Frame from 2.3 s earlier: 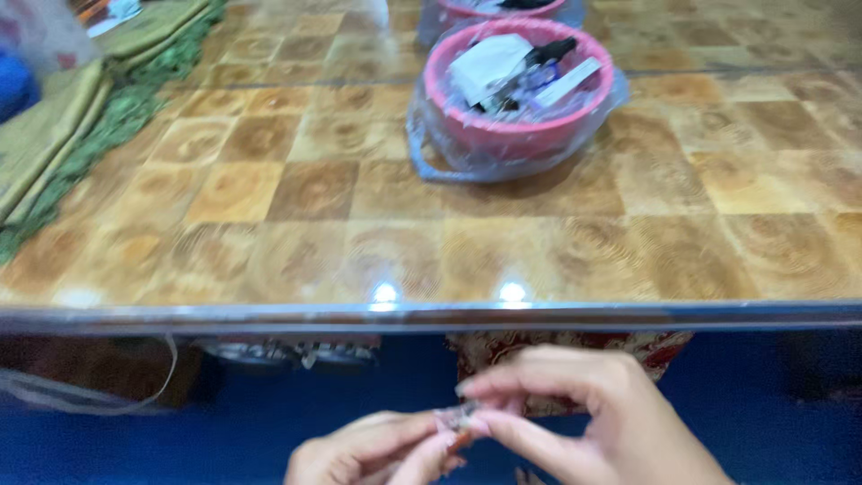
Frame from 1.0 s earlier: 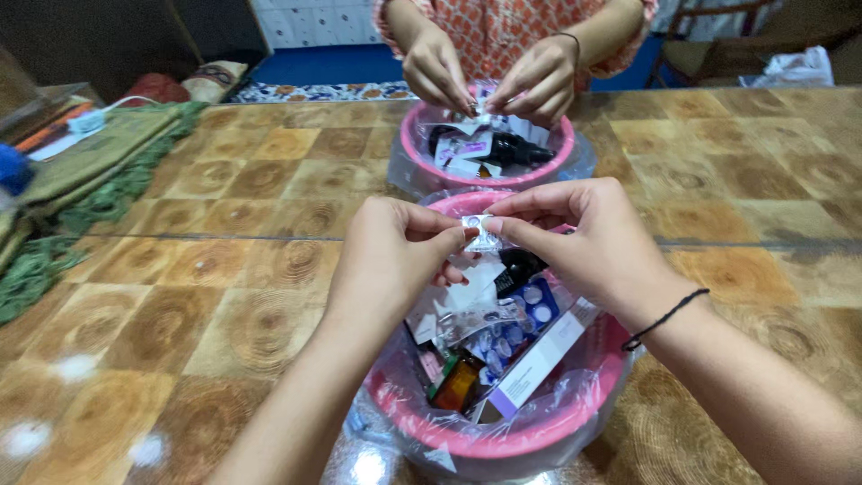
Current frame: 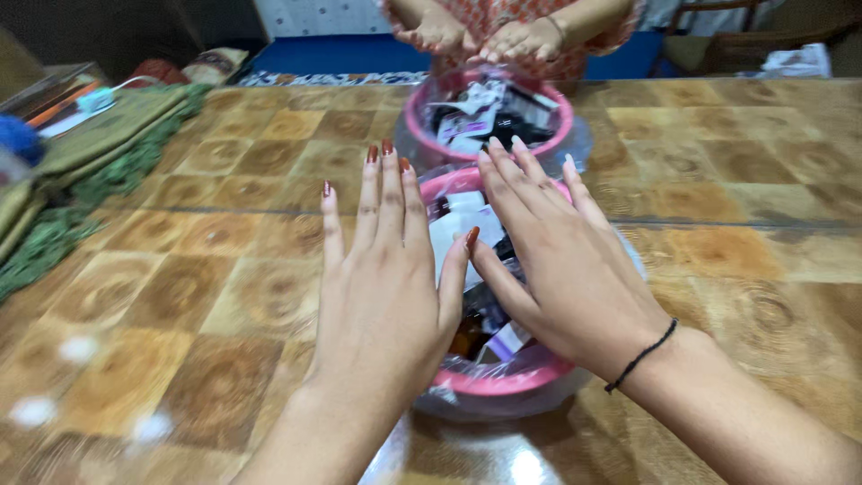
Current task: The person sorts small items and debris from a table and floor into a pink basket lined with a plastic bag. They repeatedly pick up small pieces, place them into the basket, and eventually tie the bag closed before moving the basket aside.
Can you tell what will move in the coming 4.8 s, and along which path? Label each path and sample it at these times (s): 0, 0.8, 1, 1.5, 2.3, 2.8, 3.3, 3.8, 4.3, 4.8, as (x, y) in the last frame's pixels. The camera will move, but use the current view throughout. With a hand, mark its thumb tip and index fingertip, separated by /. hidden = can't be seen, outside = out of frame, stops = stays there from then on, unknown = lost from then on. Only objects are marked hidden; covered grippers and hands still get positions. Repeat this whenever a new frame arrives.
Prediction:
translucent blue plastic bag: (492, 344) (492, 344) (492, 344) (503, 306) (545, 295) (507, 292) (500, 298) (500, 311) (512, 296) (526, 309)
left hand: (464, 236)/(403, 169) (409, 336)/(344, 278) (359, 312)/(333, 294) (357, 286)/(354, 285) (622, 192)/(622, 168) (634, 206)/(623, 196) (628, 290)/(620, 277) (656, 302)/(636, 304) (585, 332)/(578, 333) (594, 385)/(566, 306)
right hand: (477, 249)/(488, 154) (480, 359)/(484, 254) (603, 283)/(613, 221) (651, 250)/(644, 247) (665, 198)/(668, 176) (668, 232)/(658, 241) (697, 219)/(676, 238) (659, 252)/(644, 296) (660, 266)/(649, 299) (608, 337)/(600, 305)

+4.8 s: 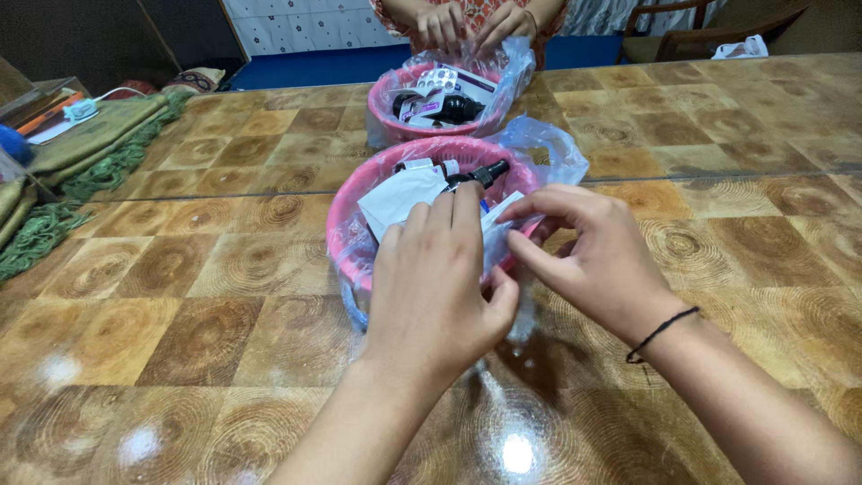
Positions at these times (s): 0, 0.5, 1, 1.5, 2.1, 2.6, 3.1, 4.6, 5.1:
translucent blue plastic bag: (444, 222) (431, 249) (403, 286) (397, 286) (399, 282) (416, 231) (427, 214) (393, 197) (422, 211)
left hand: (497, 272)/(471, 214) (461, 272)/(452, 262) (397, 305)/(410, 289) (414, 309)/(367, 281) (341, 287)/(357, 285) (305, 266)/(312, 256) (307, 220)/(313, 213) (324, 133)/(331, 146) (316, 132)/(342, 127)
right hand: (509, 241)/(503, 219) (480, 268)/(474, 243) (465, 313)/(447, 261) (438, 287)/(444, 270) (394, 354)/(374, 264) (369, 293)/(362, 267) (349, 303)/(373, 282) (359, 151)/(352, 126) (396, 135)/(398, 132)

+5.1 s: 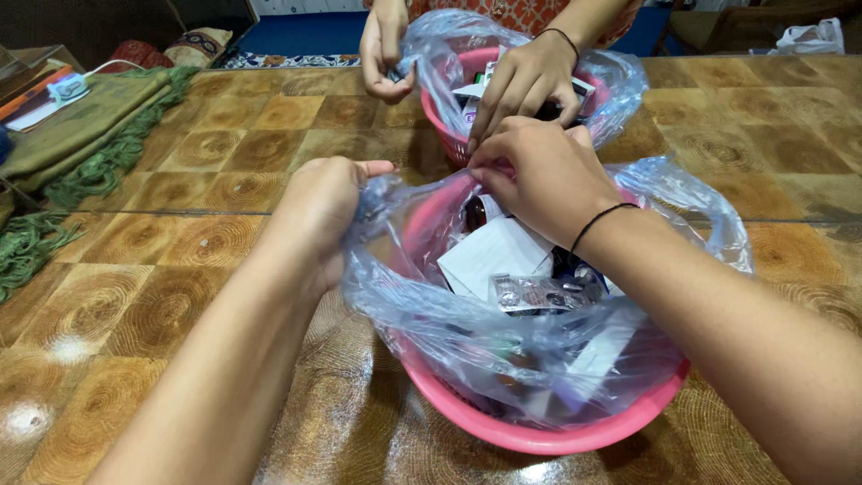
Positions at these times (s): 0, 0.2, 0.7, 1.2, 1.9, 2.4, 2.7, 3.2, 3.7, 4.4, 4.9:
translucent blue plastic bag: (539, 317) (537, 323) (531, 355) (537, 357) (536, 351) (522, 350) (521, 355) (535, 360) (617, 424) outside (636, 379)
pink plastic basket: (541, 310) (541, 310) (540, 344) (543, 346) (539, 355) stops
left hand: (369, 167)/(400, 157) (388, 145)/(405, 195) (468, 162)/(475, 170) (451, 177)/(456, 135) (464, 164)/(447, 191) (438, 212)/(378, 169) (372, 267)/(321, 257) (395, 284)/(361, 255) (352, 276)/(335, 281) unknown
right hand: (478, 175)/(477, 169) (483, 179)/(486, 172) (493, 201)/(466, 163) (533, 186)/(544, 174) (584, 213)/(589, 204) (623, 237)/(638, 180) (729, 271)/(743, 268) (748, 285)/(752, 249) outside unknown

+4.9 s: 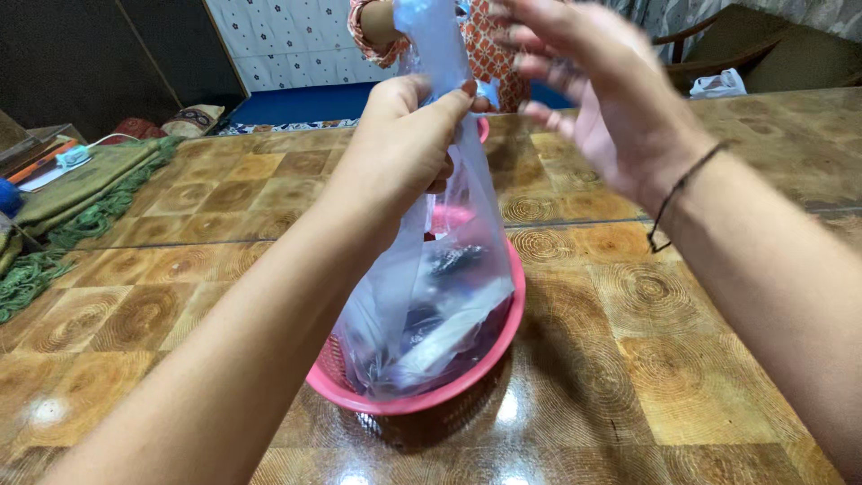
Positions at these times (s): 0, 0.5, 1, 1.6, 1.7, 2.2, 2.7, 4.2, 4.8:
translucent blue plastic bag: (428, 283) (400, 282) (416, 302) (435, 303) (441, 297) (436, 303) (416, 306) (406, 316) (417, 322)
left hand: (473, 92)/(480, 116) (512, 85)/(514, 55) (422, 285)/(373, 186) (427, 253)/(444, 244) (425, 242)/(439, 255) (416, 230)/(435, 232) (395, 222)/(416, 219) (384, 140)/(383, 145) (289, 195)/(291, 202)
right hand: (538, 17)/(512, 13) (352, 284)/(347, 244) (412, 225)/(387, 234) (395, 182)/(387, 185) (424, 160)/(416, 174) (457, 201)/(466, 189) (419, 270)/(419, 241) (377, 276)/(377, 261) (365, 297)/(360, 291)

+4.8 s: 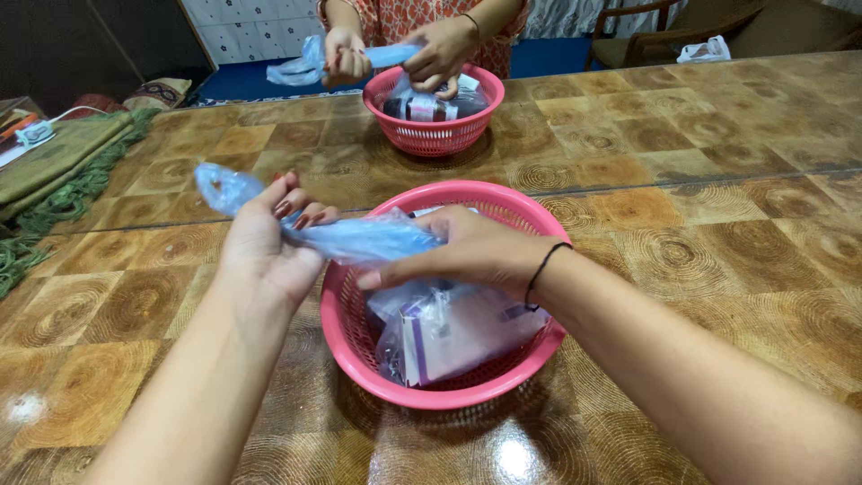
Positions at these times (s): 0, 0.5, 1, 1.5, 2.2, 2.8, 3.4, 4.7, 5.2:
translucent blue plastic bag: (438, 303) (442, 307) (457, 294) (461, 295) (454, 301) (450, 295) (445, 305) stops
left hand: (287, 172)/(291, 179) (189, 168)/(211, 182) (455, 299)/(440, 212) (448, 221)/(447, 230) (434, 219)/(447, 205) (436, 199)/(446, 207) (426, 222)/(441, 230) (405, 211)/(425, 222) (435, 243)/(425, 232)
right hand: (388, 279)/(378, 273) (399, 258)/(384, 271) (396, 209)/(383, 201) (449, 126)/(444, 141) (443, 211)/(432, 194) (453, 218)/(432, 183) (447, 226)/(435, 216) (451, 235)/(389, 187) (455, 230)/(461, 210)

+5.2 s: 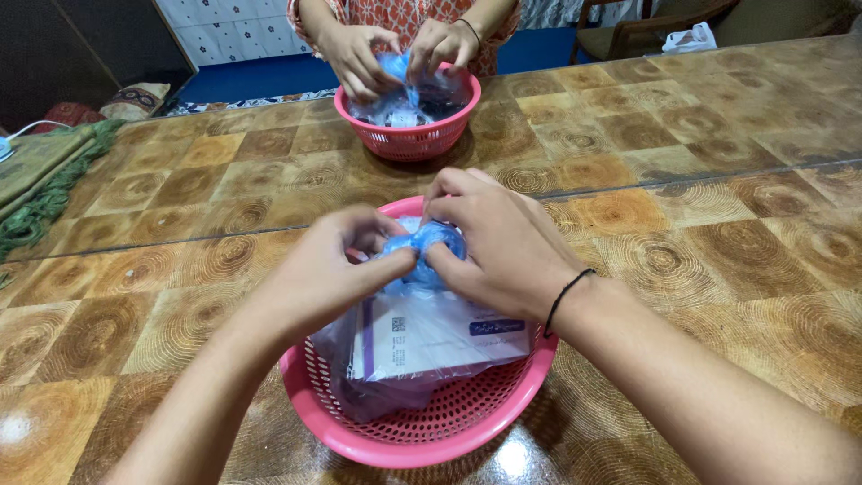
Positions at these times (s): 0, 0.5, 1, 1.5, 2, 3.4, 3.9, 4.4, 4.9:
left hand: (411, 259)/(403, 245) (404, 234)/(414, 256) (398, 236)/(386, 225) (395, 229)/(413, 243) (374, 227)/(393, 238) (399, 238)/(382, 206) (385, 197)/(385, 180) (372, 177)/(369, 154) (378, 170)/(379, 148)
right hand: (431, 246)/(438, 223) (415, 239)/(434, 222) (419, 226)/(437, 252) (423, 233)/(431, 214) (416, 224)/(404, 204) (427, 173)/(415, 168) (386, 239)/(373, 191) (384, 244)/(369, 241) (386, 234)/(379, 219)

